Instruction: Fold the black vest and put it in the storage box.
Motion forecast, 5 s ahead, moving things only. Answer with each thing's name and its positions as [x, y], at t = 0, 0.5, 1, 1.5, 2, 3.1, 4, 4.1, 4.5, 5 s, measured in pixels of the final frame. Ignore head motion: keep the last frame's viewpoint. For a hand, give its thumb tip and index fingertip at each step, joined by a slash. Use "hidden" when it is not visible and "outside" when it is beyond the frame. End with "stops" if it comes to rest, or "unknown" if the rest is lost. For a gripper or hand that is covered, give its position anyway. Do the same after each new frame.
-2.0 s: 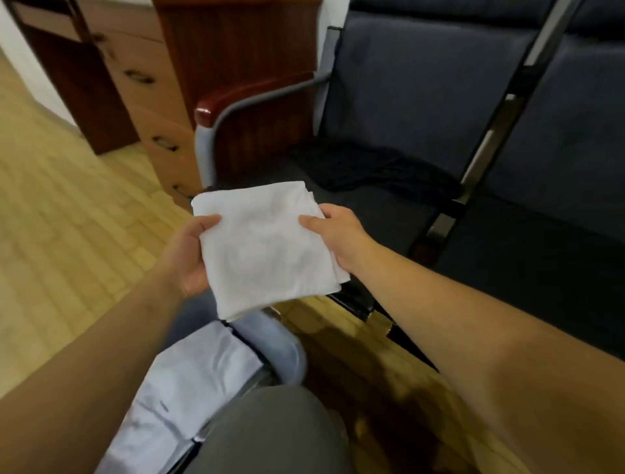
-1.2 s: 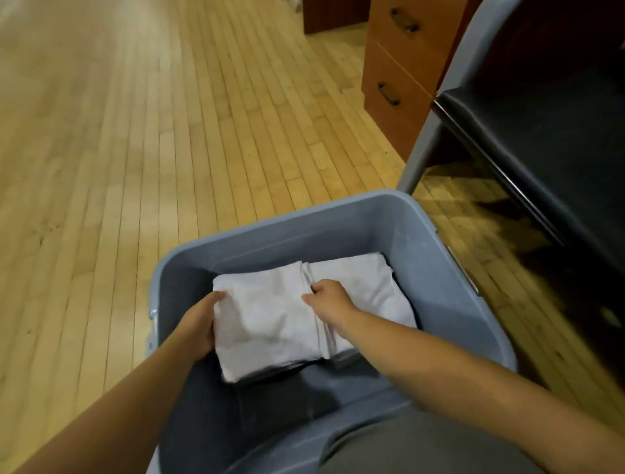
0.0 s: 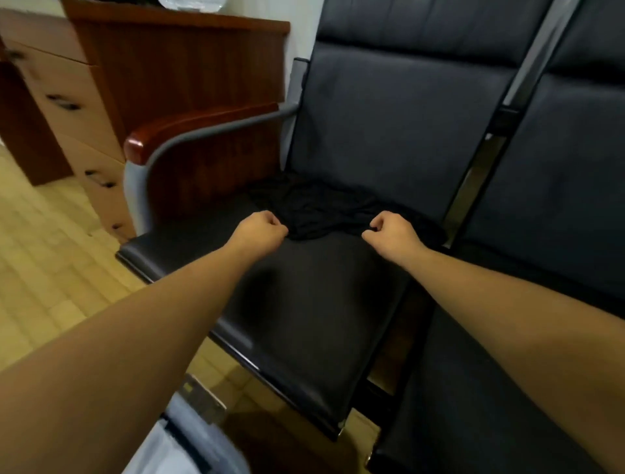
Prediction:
black vest: [327, 208] [343, 214] [552, 167] hidden hidden hidden hidden hidden hidden hidden
left hand: [282, 229]/[283, 232] [303, 214]/[304, 221] [492, 174]/[465, 146] outside unknown
right hand: [365, 232]/[371, 227] [384, 221]/[382, 223] outside outside unknown

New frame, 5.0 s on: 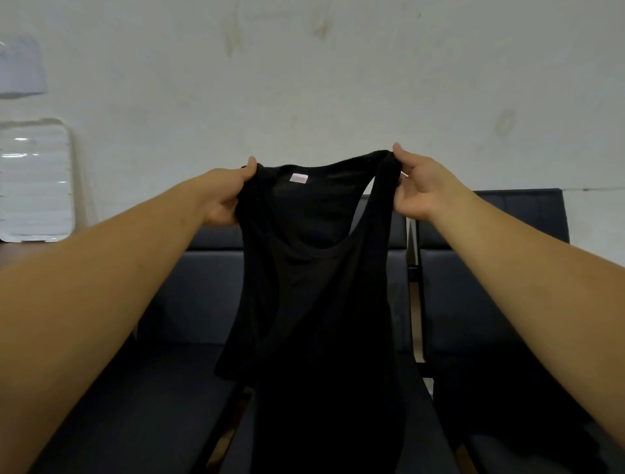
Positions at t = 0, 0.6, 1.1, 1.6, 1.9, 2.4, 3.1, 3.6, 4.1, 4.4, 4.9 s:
black vest: [322, 323] [308, 340] [325, 363] [310, 349] [310, 366] [312, 373] [323, 388] [305, 401] [317, 410] [314, 400] [320, 364]
left hand: [257, 160]/[273, 184] [295, 177]/[303, 202] [314, 256]/[301, 272] [259, 176]/[255, 183] [305, 184]/[301, 192] [329, 306]/[321, 300] [301, 279]/[303, 287] [305, 281]/[320, 314] [268, 311]/[279, 318] [240, 306]/[251, 306] [216, 283]/[221, 292]
right hand: [387, 150]/[381, 159] [301, 218]/[298, 224] [309, 221]/[313, 222] [355, 190]/[352, 187] [301, 206]/[302, 200] [300, 210]/[302, 207] [324, 329]/[314, 326] [304, 312]/[296, 306] [339, 324]/[356, 312] [377, 308]/[366, 308] [394, 287]/[384, 290]

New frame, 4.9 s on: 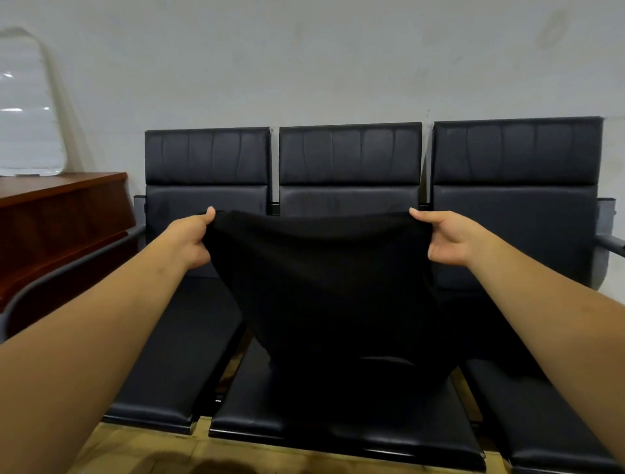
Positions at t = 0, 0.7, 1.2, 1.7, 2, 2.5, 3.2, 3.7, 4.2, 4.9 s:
black vest: [327, 293] [315, 316] [314, 280] [324, 312] [336, 313] [331, 214] [337, 349] [344, 367] stops
left hand: [217, 211]/[224, 222] [190, 208]/[193, 222] [199, 201]/[204, 203] [218, 216]/[226, 221] [235, 219]/[246, 222] [246, 160]/[262, 158] [249, 384]/[254, 377] [265, 383]/[256, 379] [331, 398]/[321, 358] [315, 341]/[305, 321]
right hand: [408, 217]/[397, 221] [402, 249]/[402, 238] [421, 202]/[414, 207] [422, 230]/[412, 231] [412, 224]/[401, 240] [413, 165]/[406, 159] [416, 378]/[413, 375] [406, 384]/[419, 394] [392, 388]/[411, 372] [401, 342]/[404, 331]

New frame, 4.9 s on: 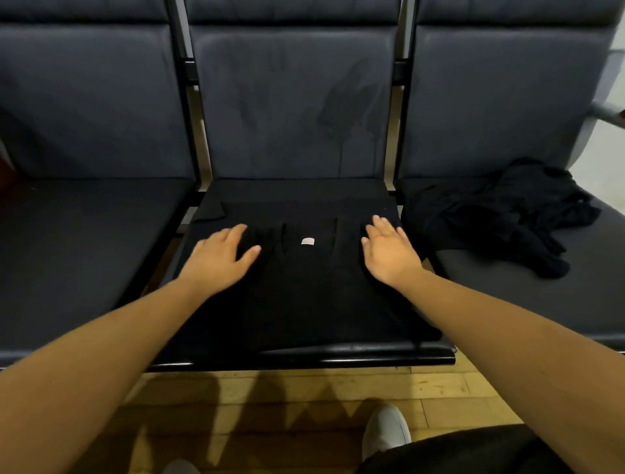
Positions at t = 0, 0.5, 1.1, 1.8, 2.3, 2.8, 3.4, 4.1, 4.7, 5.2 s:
black vest: [305, 277] [305, 277] [305, 277] [286, 238] [276, 225] [275, 265] [274, 267] [278, 267] [276, 269] [266, 270]
left hand: [257, 246]/[244, 222] [209, 218]/[188, 209] [233, 208]/[227, 194] [216, 166]/[206, 165] [196, 187]/[176, 185] [152, 282]/[160, 278] [193, 284]/[196, 272] [212, 257]/[215, 254] [184, 308]/[197, 303] [194, 268]/[161, 267]
right hand: [365, 238]/[369, 226] [345, 240]/[357, 224] [365, 198]/[371, 189] [361, 162]/[374, 160] [374, 180]/[387, 182] [411, 271]/[399, 268] [374, 271]/[370, 260] [359, 245]/[358, 243] [375, 287]/[363, 277] [304, 268]/[316, 244]

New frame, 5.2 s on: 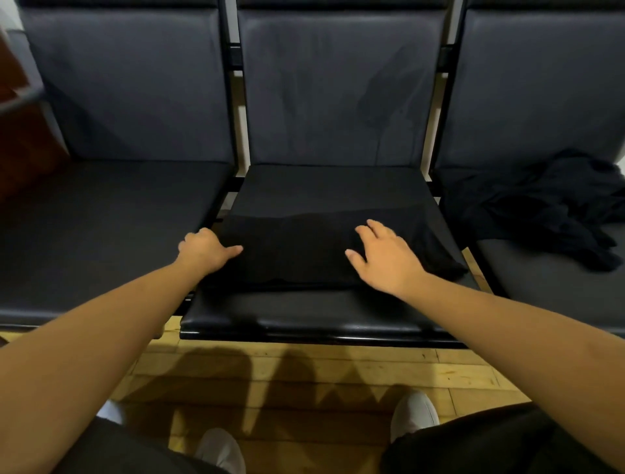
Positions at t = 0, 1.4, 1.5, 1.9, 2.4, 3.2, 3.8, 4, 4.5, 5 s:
black vest: [317, 249] [328, 268] [327, 265] [320, 260] [297, 223] [51, 322] outside outside outside outside
left hand: [241, 246]/[209, 244] [332, 192]/[315, 199] [306, 206]/[298, 213] [285, 233]/[269, 238] [249, 187]/[262, 192] outside outside outside outside [97, 199]/[107, 204]
right hand: [350, 251]/[360, 228] [360, 211]/[349, 237] [349, 243]/[364, 243] [370, 243]/[374, 248] [325, 197]/[340, 201] [6, 281]/[18, 288] outside/[16, 416] [6, 454]/[28, 419] outside [184, 181]/[187, 188]

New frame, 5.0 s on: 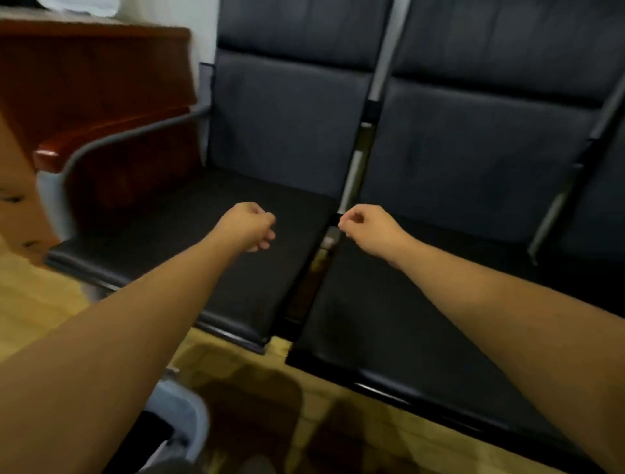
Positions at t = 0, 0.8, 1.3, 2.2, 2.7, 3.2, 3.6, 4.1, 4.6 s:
black vest: hidden outside outside outside outside outside [612, 360] [571, 311] outside
left hand: [270, 217]/[273, 222] outside outside outside [575, 231]/[580, 224] [511, 242]/[494, 257] [492, 293]/[515, 281] [449, 259]/[445, 245] [528, 273]/[543, 272]
right hand: [342, 219]/[339, 224] outside outside outside [574, 326]/[589, 276] [582, 249]/[566, 228] [533, 303]/[531, 266] [594, 272]/[575, 267] [579, 280]/[576, 278]

